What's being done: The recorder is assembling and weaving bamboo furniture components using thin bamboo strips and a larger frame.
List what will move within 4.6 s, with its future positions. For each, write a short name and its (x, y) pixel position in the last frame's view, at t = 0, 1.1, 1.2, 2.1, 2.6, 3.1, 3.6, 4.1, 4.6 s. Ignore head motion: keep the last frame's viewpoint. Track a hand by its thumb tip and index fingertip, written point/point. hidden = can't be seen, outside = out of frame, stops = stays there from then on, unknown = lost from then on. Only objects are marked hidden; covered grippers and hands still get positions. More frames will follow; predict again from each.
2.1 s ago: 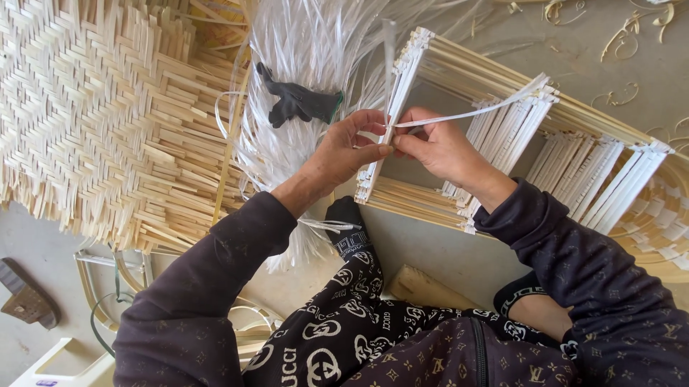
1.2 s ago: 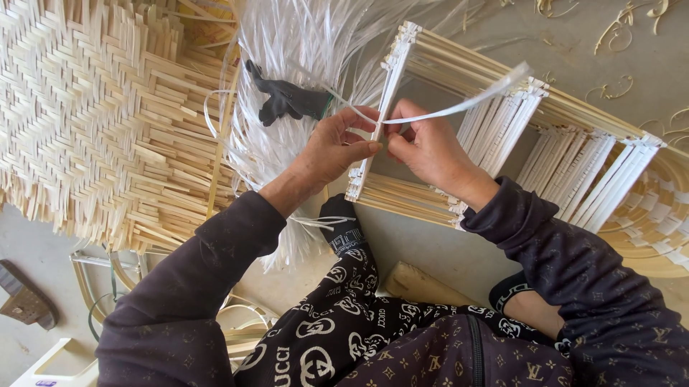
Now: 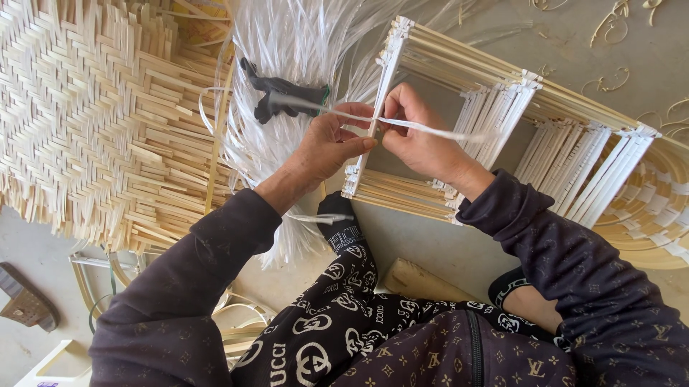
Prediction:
white plastic tying strip: (393, 121) (386, 106) (384, 110) (380, 121) (391, 123) (391, 115) (401, 103) (392, 110) (389, 107)
left hand: (373, 145)/(375, 116) (369, 148)/(371, 116) (369, 146)/(372, 117) (322, 68)/(325, 110) (329, 76)/(326, 115) (331, 68)/(340, 110) (389, 91)/(385, 131) (379, 139)/(380, 108) (383, 138)/(379, 107)
right hand: (381, 130)/(392, 116) (386, 116)/(387, 101) (387, 112)/(384, 104) (434, 84)/(444, 119) (448, 89)/(457, 122) (455, 82)/(443, 114) (398, 118)/(388, 98) (385, 119)/(382, 115) (383, 116)/(379, 111)

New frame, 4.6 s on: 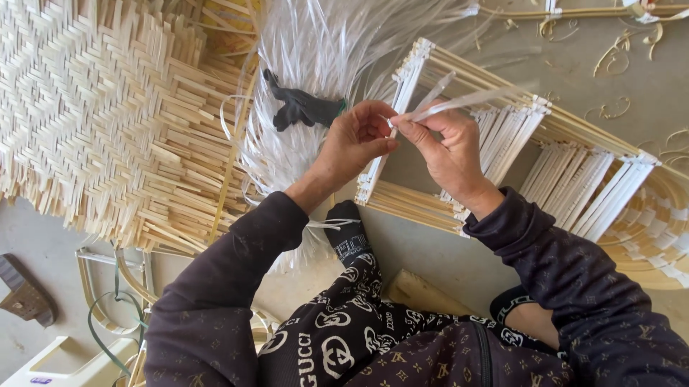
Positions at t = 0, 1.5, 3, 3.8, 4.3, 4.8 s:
stack of arched bamboo frames: (523, 163) (523, 163) (523, 163) (539, 180) (470, 152) (560, 184)
white plastic tying strip: (407, 118) (391, 133) (416, 123) hidden hidden hidden
white plastic tying strip: hidden hidden hidden outside (612, 242) outside
left hand: (397, 148)/(396, 120) (386, 134)/(385, 127) (390, 147)/(405, 126) (643, 254)/(653, 256) (541, 197)/(540, 195) (623, 237)/(630, 240)
right hand: (401, 126)/(397, 121) (401, 124)/(406, 121) (429, 106)/(434, 87) outside (627, 257)/(633, 254) outside

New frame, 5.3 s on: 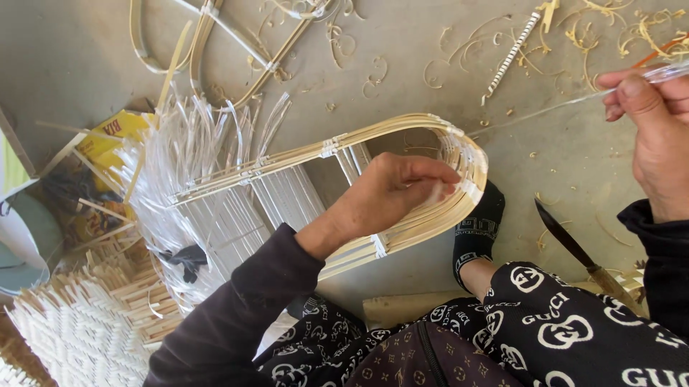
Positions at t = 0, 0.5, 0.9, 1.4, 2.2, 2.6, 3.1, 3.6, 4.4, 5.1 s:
stack of arched bamboo frames: (328, 202) (328, 202) (328, 202) (328, 202) (328, 202) (328, 202) (328, 202) (328, 202) (328, 202) (357, 170)
white plastic tying strip: (533, 114) (515, 162) (504, 148) (488, 157) (507, 146) (482, 156) (489, 127) (492, 99) (481, 109) (515, 109)
left hand: (436, 192)/(460, 183) (502, 179)/(522, 162) (501, 172)/(506, 165) (490, 188)/(505, 171) (455, 161)/(463, 170) (443, 139)/(440, 174) (473, 106)/(473, 131) (486, 154)/(463, 157) (471, 163)/(462, 157) (490, 200)/(475, 161)
right hand: (622, 87)/(607, 91) (516, 196)/(510, 176) (519, 157)/(510, 128) (487, 163)/(492, 153) (534, 111)/(522, 119) (508, 100)/(510, 116) (504, 132)/(489, 139) (526, 118)/(514, 134) (520, 114)/(510, 131) (514, 128)/(501, 136)

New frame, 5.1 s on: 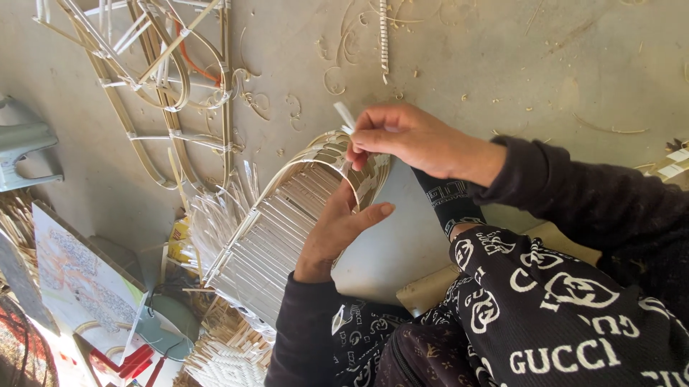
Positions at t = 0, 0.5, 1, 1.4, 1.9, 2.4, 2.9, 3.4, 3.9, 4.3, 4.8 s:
stack of arched bamboo frames: (291, 231) (280, 235) (277, 237) (278, 236) (280, 230) (276, 241) (257, 278) stops
white plastic tying strip: (349, 127) (361, 172) (357, 173) (360, 170) (357, 161) (356, 156) (336, 179) (337, 170) (380, 167) (363, 147) (370, 126)
left hand: (388, 204)/(376, 166) (375, 218)/(373, 167) (374, 220)/(373, 171) (372, 220)/(373, 172) (370, 215)/(378, 172) (377, 210)/(355, 172) (334, 187)/(330, 177) (307, 191)/(320, 191) (328, 190)/(328, 215) (315, 178)/(327, 199) (338, 163)/(355, 174)
right hand: (357, 142)/(356, 151) (367, 161)/(362, 159) (366, 175)/(361, 167) (370, 173)/(371, 169) (356, 160)/(358, 163) (367, 148)/(368, 143) (331, 191)/(313, 164) (340, 143)/(346, 161) (358, 106)/(382, 120) (357, 100)/(366, 126) (362, 174)/(356, 166)

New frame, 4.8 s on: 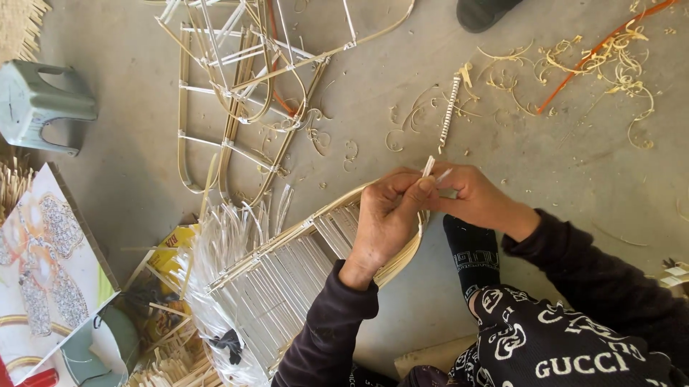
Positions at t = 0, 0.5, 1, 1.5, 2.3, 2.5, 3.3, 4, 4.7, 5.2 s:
stack of arched bamboo frames: (312, 274) (312, 274) (312, 274) (312, 274) (312, 274) (312, 274) (312, 274) (323, 253) (391, 221) (386, 207)
white plastic tying strip: (430, 172) (437, 168) (440, 194) (407, 178) (409, 188) (408, 185) (258, 219) stops
left hand: (426, 182)/(433, 196) (422, 200)/(415, 189) (411, 195)/(414, 192) (408, 196)/(405, 194) (418, 202)/(410, 189) (418, 195)/(409, 190) (291, 257)/(276, 210) (284, 261)/(276, 247) (349, 296)/(379, 278) (349, 290)/(378, 272)
right hand: (424, 204)/(421, 196) (428, 185)/(422, 183) (428, 190)/(420, 184) (418, 191)/(415, 189) (424, 185)/(417, 194) (425, 184)/(417, 191) (478, 147)/(474, 144) (459, 157)/(454, 155) (474, 211)/(460, 210) (465, 221)/(454, 216)

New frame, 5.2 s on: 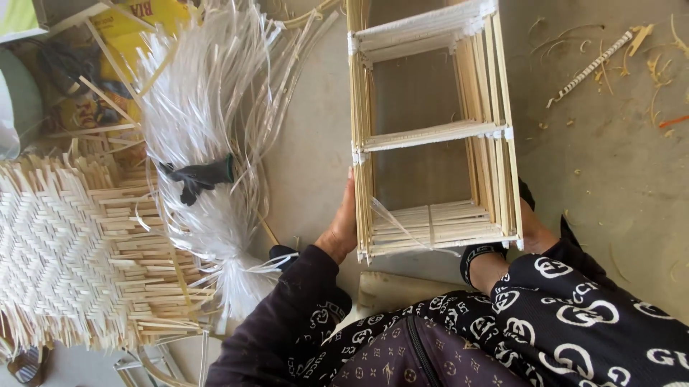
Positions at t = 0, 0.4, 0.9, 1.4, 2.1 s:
stack of arched bamboo frames: (431, 124) (425, 106) (426, 121) (424, 170) (427, 155)
left hand: (349, 176)/(376, 179) (327, 157)/(342, 149) (371, 107)/(364, 70) (407, 41)/outside outside
right hand: (502, 180)/(481, 172) (501, 169)/(491, 149) (491, 135)/(477, 112) (465, 9)/outside outside

